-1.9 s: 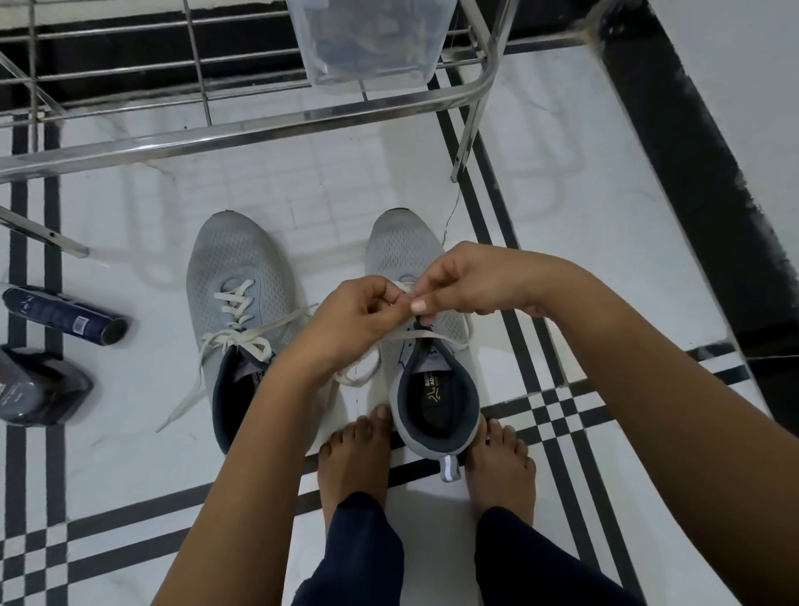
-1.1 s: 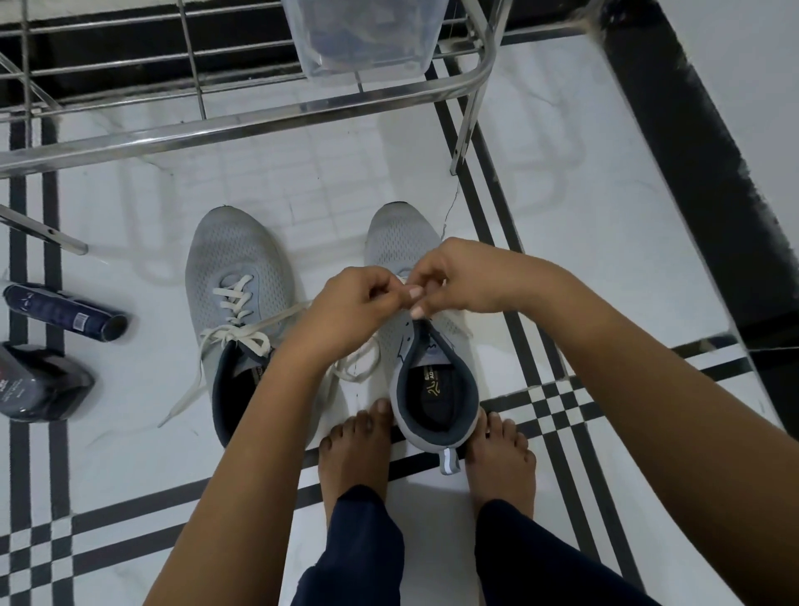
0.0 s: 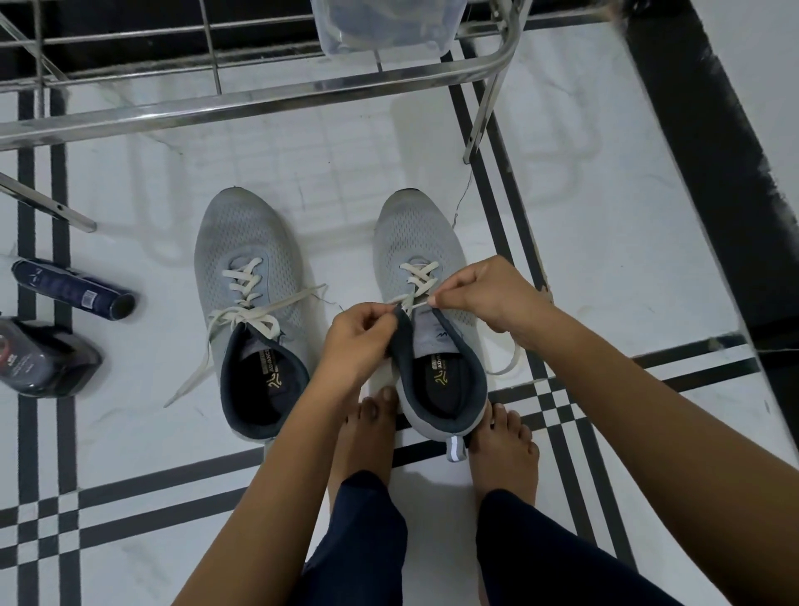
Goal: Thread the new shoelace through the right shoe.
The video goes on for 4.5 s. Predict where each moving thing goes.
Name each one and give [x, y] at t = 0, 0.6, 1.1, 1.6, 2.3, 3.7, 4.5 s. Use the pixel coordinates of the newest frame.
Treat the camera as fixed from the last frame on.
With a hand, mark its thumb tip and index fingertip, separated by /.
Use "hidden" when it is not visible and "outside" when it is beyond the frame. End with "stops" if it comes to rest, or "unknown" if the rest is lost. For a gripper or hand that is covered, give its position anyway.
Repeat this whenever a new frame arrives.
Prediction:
white shoelace: [419, 292] [421, 288] [417, 285] [411, 286] [417, 290] [446, 283] [441, 284]
left hand: [391, 317]/[403, 317] [405, 318]/[401, 315] [359, 281]/[364, 285] [353, 262]/[363, 275] [385, 304]/[389, 330] [451, 257]/[443, 279] [455, 295]/[456, 282]
right hand: [432, 301]/[433, 298] [415, 307]/[411, 310] [412, 313]/[433, 326] [416, 312]/[433, 322] [413, 305]/[431, 323] [471, 280]/[465, 296] [452, 292]/[449, 298]

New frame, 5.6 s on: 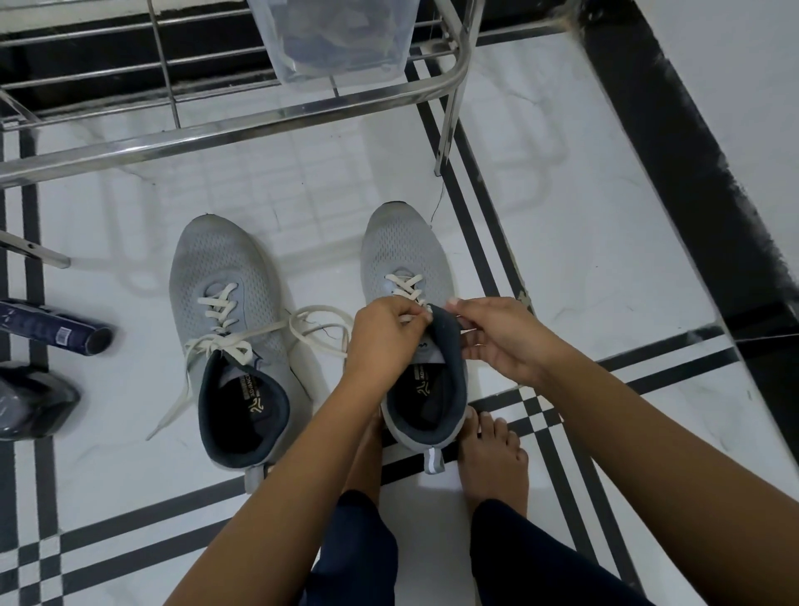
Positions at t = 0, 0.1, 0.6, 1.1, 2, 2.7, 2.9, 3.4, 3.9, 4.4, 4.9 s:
white shoelace: [407, 296] [409, 295] [412, 310] [409, 312] [417, 318] [413, 313] [412, 310] [422, 328] [436, 315] [420, 306] [415, 314]
left hand: [424, 308]/[424, 309] [423, 306]/[424, 304] [442, 353]/[429, 350] [435, 356]/[423, 347] [433, 351]/[423, 347] [392, 334]/[384, 347] [403, 327]/[407, 343] [429, 335]/[431, 324] [426, 298]/[436, 311] [393, 295]/[391, 307] [409, 315]/[413, 313]
right hand: [442, 309]/[435, 318] [443, 314]/[434, 315] [467, 303]/[462, 311] [468, 287]/[485, 300] [443, 339]/[447, 343] [449, 319]/[450, 330] [419, 319]/[432, 346] [439, 338]/[436, 347] [439, 314]/[436, 323] [450, 315]/[444, 327] [427, 337]/[437, 330]

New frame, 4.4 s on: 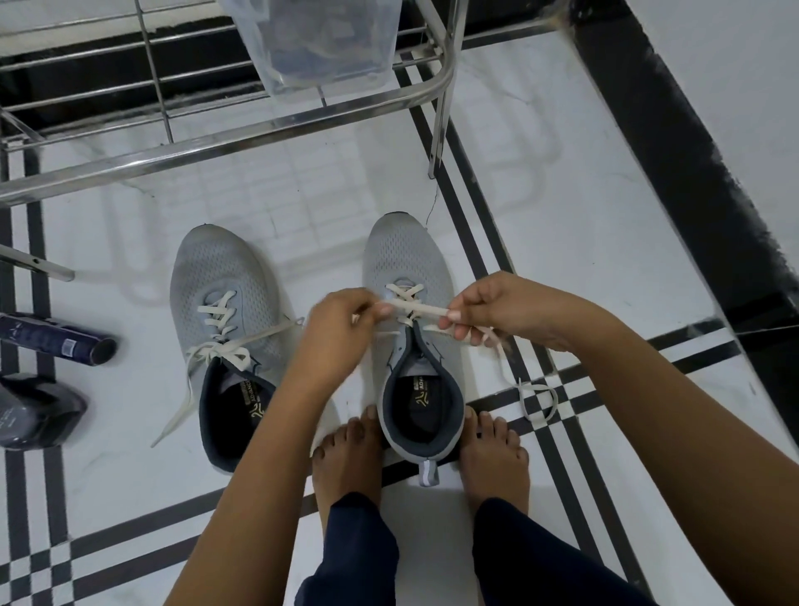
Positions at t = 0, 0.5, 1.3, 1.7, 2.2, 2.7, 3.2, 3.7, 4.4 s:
grey sneaker: [415, 344] [415, 344] [414, 343] [414, 341] [413, 342] [415, 338] [412, 336] [409, 337] [399, 333]
left hand: [387, 298]/[386, 310] [403, 318]/[407, 315] [405, 318]/[407, 315] [430, 329]/[431, 327] [426, 330]/[427, 325] [456, 339]/[423, 325] [439, 347]/[424, 353] [434, 347]/[420, 352] [428, 337]/[414, 339]
right hand: [444, 317]/[438, 329] [421, 339]/[431, 331] [447, 336]/[444, 339] [446, 336]/[442, 339] [445, 336]/[446, 337] [452, 321]/[444, 328] [445, 340]/[448, 345] [434, 331]/[445, 345] [446, 332]/[441, 318]

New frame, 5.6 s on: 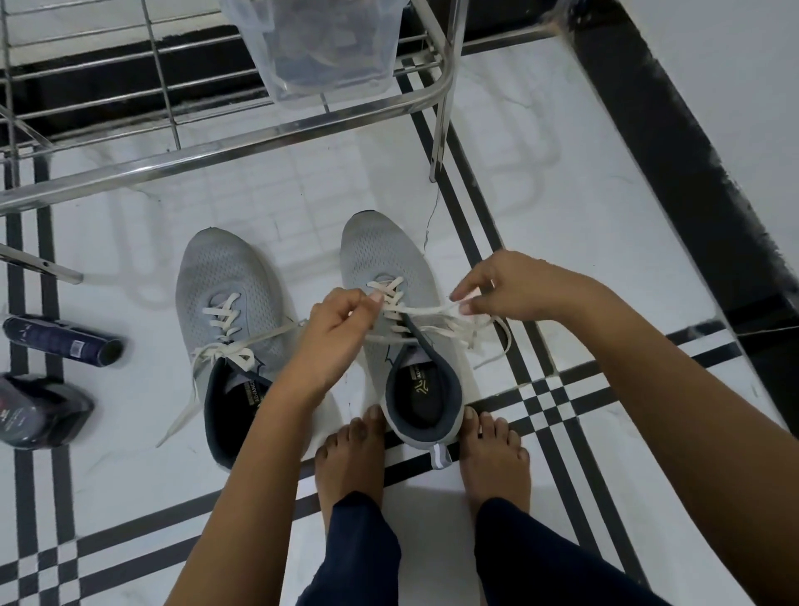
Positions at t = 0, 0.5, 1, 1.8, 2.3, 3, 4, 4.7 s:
white shoelace: [412, 310] [399, 302] [394, 315] [392, 315] [392, 314] [388, 313] [385, 322] [399, 316]
left hand: [377, 286]/[374, 321] [413, 296]/[403, 342] [405, 326]/[388, 318] [374, 340]/[380, 345] [352, 325]/[360, 334] [361, 321]/[363, 332] [321, 329]/[334, 329] [361, 325]/[377, 335]
right hand: [450, 313]/[447, 299] [408, 326]/[407, 321] [414, 319]/[408, 316] [393, 335]/[391, 335] [410, 346]/[428, 328] [415, 326]/[426, 338] [435, 333]/[442, 350] [436, 312]/[429, 318]

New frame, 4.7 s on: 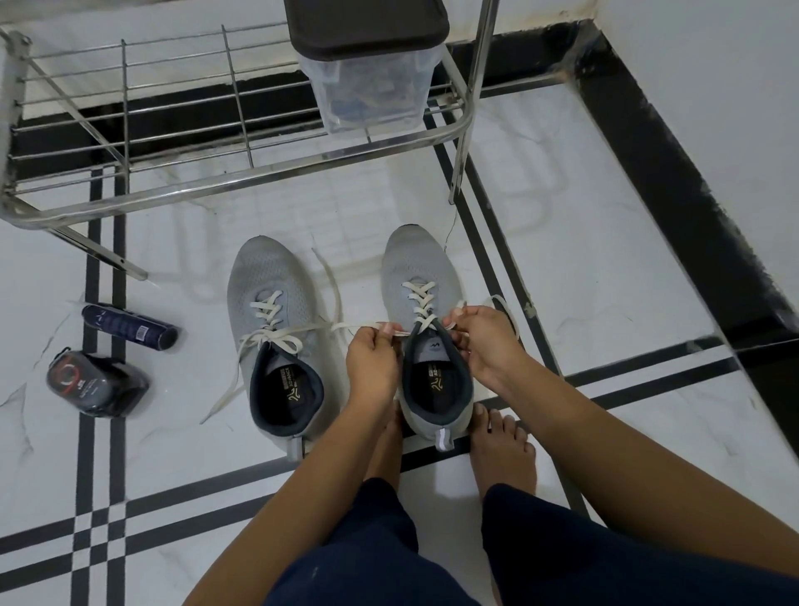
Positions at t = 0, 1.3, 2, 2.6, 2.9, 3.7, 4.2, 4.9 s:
white shoelace: [419, 315] [425, 303] [428, 306] [425, 306] [425, 307] [416, 310] [429, 275] [449, 273]
left hand: [386, 322]/[399, 331] [427, 305]/[415, 308] [410, 316]/[410, 316] [408, 317]/[406, 318] [414, 314]/[412, 314] [388, 288]/[395, 294] [418, 147]/[440, 161] [453, 90]/[465, 75]
right hand: [452, 313]/[445, 316] [436, 311]/[426, 311] [486, 287]/[470, 289] [444, 298]/[439, 313] [425, 300]/[424, 311] [448, 271]/[438, 282] [462, 157]/[444, 171] [481, 91]/[471, 79]

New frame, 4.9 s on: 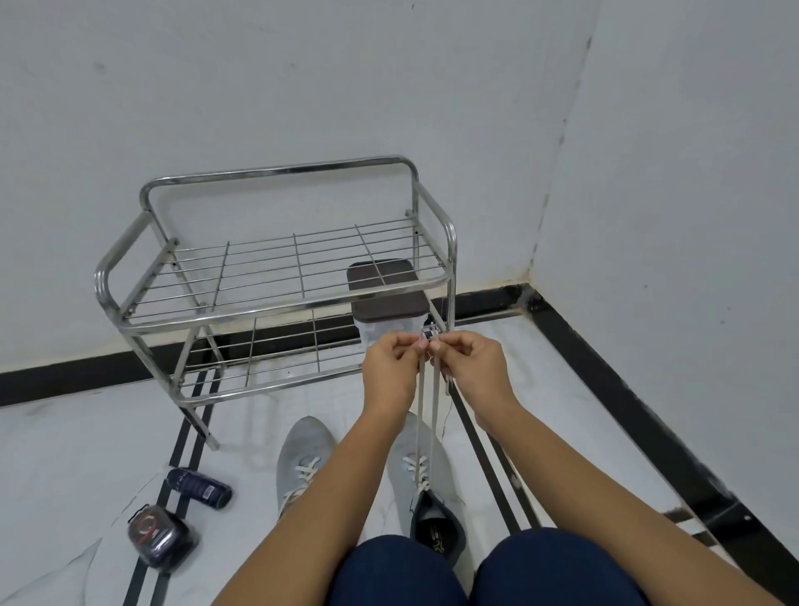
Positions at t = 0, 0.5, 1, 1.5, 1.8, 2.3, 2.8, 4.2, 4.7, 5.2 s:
white shoelace: [426, 425] [425, 427] [424, 425] [423, 422] [425, 422] [418, 435] [418, 475] [426, 463] stops
left hand: [422, 343]/[424, 340] [426, 345]/[429, 339] [425, 343]/[427, 339] [424, 342]/[426, 337] [425, 341]/[429, 336] [414, 346]/[415, 343] [406, 494]/[402, 493] [416, 463]/[419, 445] [431, 462]/[414, 442] [422, 457]/[415, 474]
right hand: [434, 343]/[430, 338] [434, 346]/[430, 336] [433, 342]/[428, 333] [431, 341]/[427, 330] [432, 338]/[429, 329] [434, 344]/[428, 340] [434, 502]/[443, 497] [431, 460]/[423, 442] [425, 469]/[420, 458] [429, 471]/[416, 453]

